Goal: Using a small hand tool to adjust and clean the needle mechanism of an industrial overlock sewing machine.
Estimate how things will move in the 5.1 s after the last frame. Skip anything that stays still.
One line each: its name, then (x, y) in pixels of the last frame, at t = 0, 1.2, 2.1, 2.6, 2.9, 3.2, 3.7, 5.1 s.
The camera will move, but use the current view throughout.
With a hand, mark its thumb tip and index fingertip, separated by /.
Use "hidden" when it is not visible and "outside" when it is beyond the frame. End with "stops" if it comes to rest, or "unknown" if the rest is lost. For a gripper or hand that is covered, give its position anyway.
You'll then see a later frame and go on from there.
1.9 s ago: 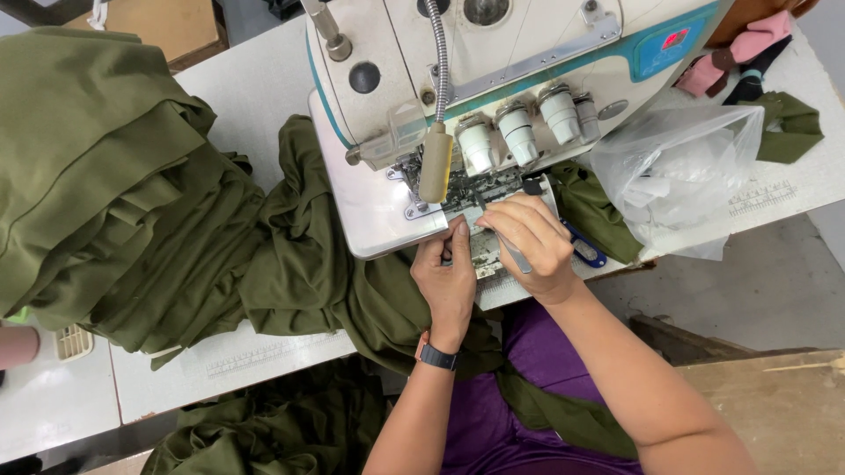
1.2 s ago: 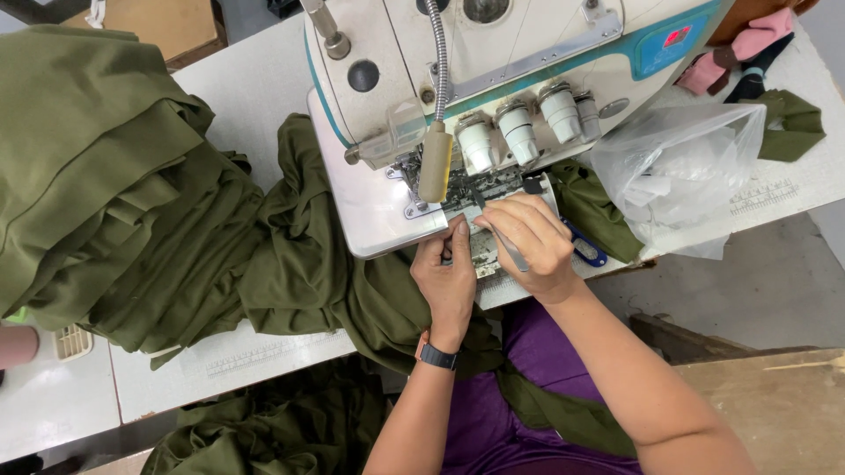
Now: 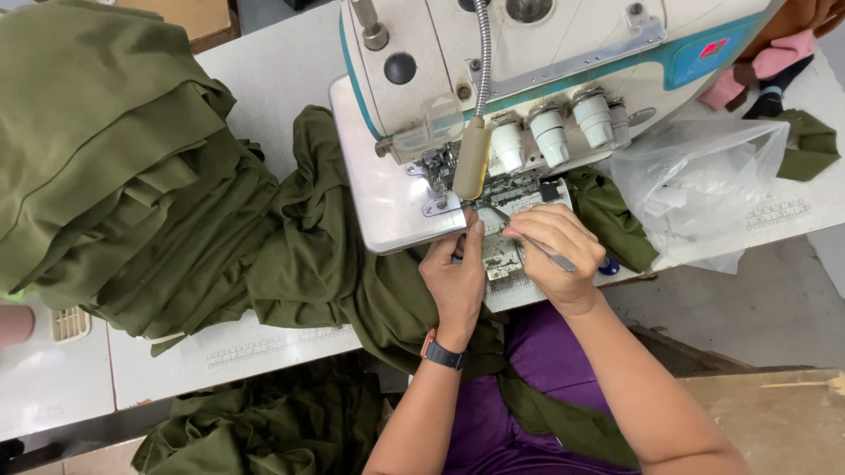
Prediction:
metal tweezers: (531, 240) (542, 245) (555, 234) (550, 229) stops
left hand: (478, 223)/(483, 253) (468, 226)/(476, 225) (463, 229)/(469, 237) stops
right hand: (504, 216)/(507, 228) (509, 234)/(519, 239) (519, 206)/(524, 216) stops

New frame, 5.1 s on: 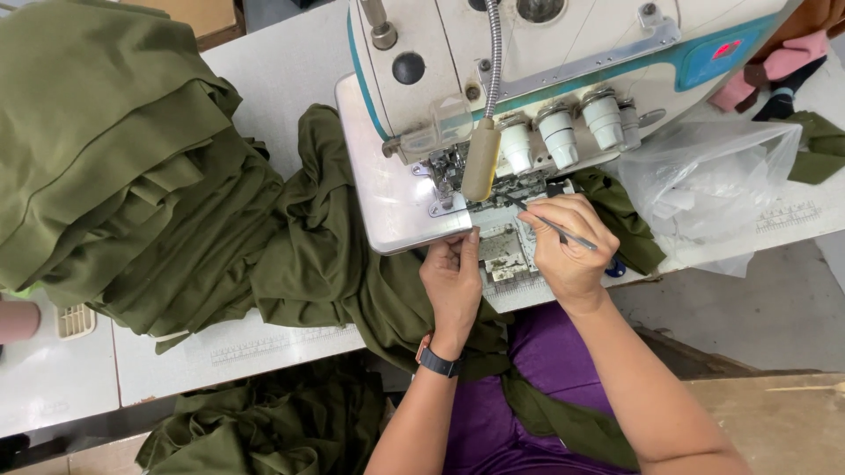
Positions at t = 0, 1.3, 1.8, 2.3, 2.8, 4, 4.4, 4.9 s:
metal tweezers: (554, 227) (567, 220) (564, 216) (563, 213) (576, 217) (573, 214) (568, 213) (576, 211)
left hand: (471, 232)/(475, 238) (495, 212)/(484, 201) (506, 215)/(492, 192) (495, 213)/(482, 195) (491, 214)/(478, 198) (493, 214)/(493, 219) (494, 216)/(493, 220) (492, 212)/(489, 213)
right hand: (517, 204)/(527, 211) (532, 197)/(539, 204) (540, 195)/(542, 202) (535, 195)/(542, 199) (548, 196)/(549, 209) (542, 193)/(545, 199) (538, 194)/(539, 201) (543, 195)/(546, 204)

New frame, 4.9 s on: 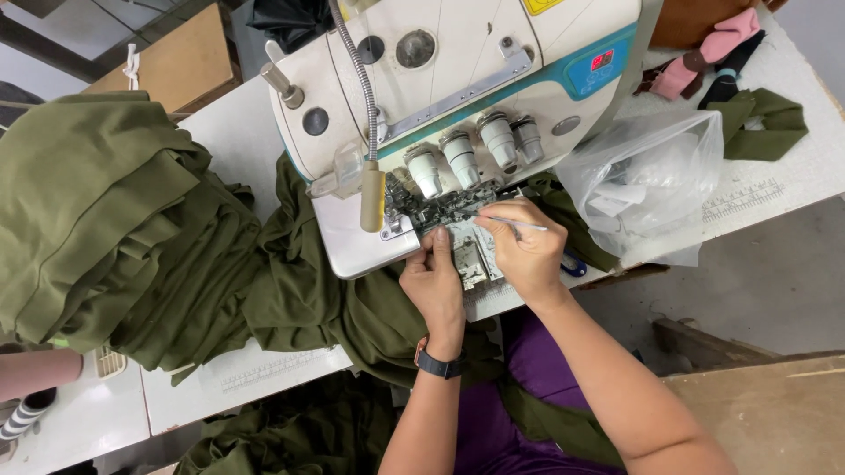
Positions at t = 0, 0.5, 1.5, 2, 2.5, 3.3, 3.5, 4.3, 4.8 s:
metal tweezers: (508, 222) (506, 254) (498, 263) (503, 258) (496, 250) stops
right hand: (477, 210)/(480, 218) (473, 243)/(479, 251) (469, 245)/(472, 256) (473, 239)/(477, 251) (466, 221)/(462, 232) (459, 222)/(457, 228) (458, 223)/(456, 230) (459, 224)/(458, 230) (463, 226)/(465, 236)

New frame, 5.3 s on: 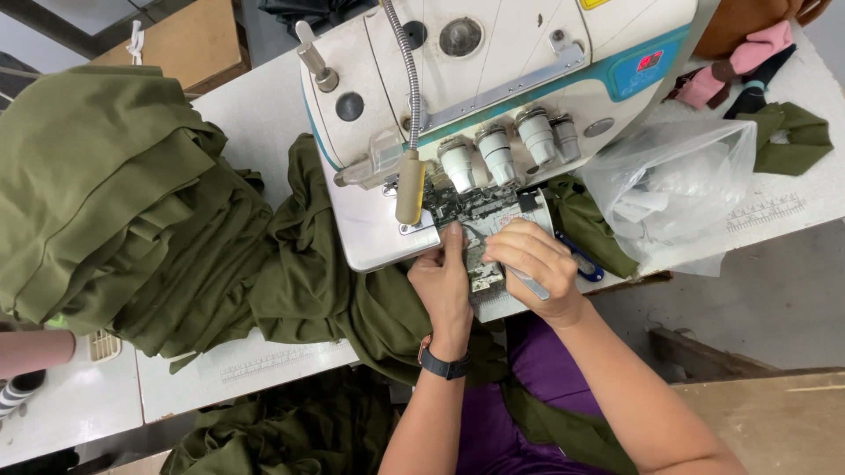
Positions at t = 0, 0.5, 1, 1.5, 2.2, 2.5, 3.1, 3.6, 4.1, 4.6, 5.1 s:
metal tweezers: (510, 263) (520, 256) (525, 249) (534, 241) (542, 216) (537, 216) (533, 216) (537, 217) (529, 213) stops
right hand: (488, 240)/(479, 255) (492, 235)/(490, 248) (487, 235)/(496, 244) (496, 224)/(503, 236) (505, 203)/(509, 211) (502, 203)/(505, 213) (497, 204)/(503, 212) (500, 203)/(505, 210) (497, 201)/(503, 208) (499, 203)/(505, 210) (493, 203)/(498, 208)

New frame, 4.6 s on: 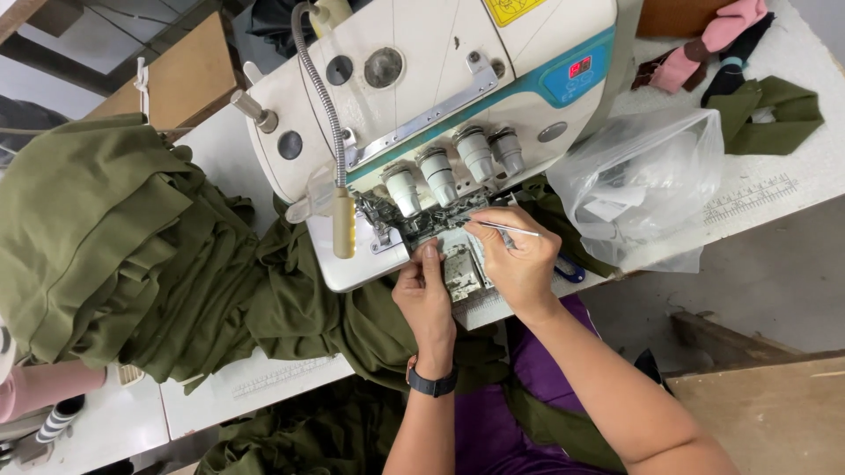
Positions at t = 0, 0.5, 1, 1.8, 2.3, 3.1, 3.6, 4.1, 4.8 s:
metal tweezers: (499, 227) (494, 224) (496, 220) (494, 220) (496, 207) (500, 217) (511, 222) (497, 239) (502, 242)
right hand: (464, 216)/(470, 224) (459, 216)/(464, 222) (459, 216)/(464, 220) (460, 214)/(465, 219) (464, 209)/(467, 206) (471, 207)/(474, 215) (475, 213)/(479, 224) (467, 233)/(474, 240) (472, 227)/(474, 239)

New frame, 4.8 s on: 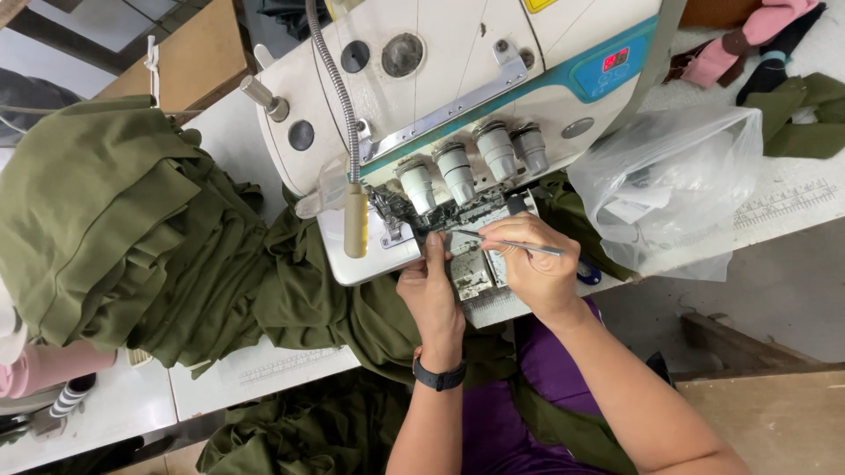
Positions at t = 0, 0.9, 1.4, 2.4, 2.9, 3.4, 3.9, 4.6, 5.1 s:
metal tweezers: (510, 243) (515, 220) (514, 219) (519, 220) (514, 220) stops
right hand: (479, 226)/(481, 239) (480, 207)/(485, 220) (481, 206)/(485, 218) (484, 208)/(488, 221) (482, 209)/(485, 220) (480, 212)/(484, 219) (476, 212)/(479, 221) stops

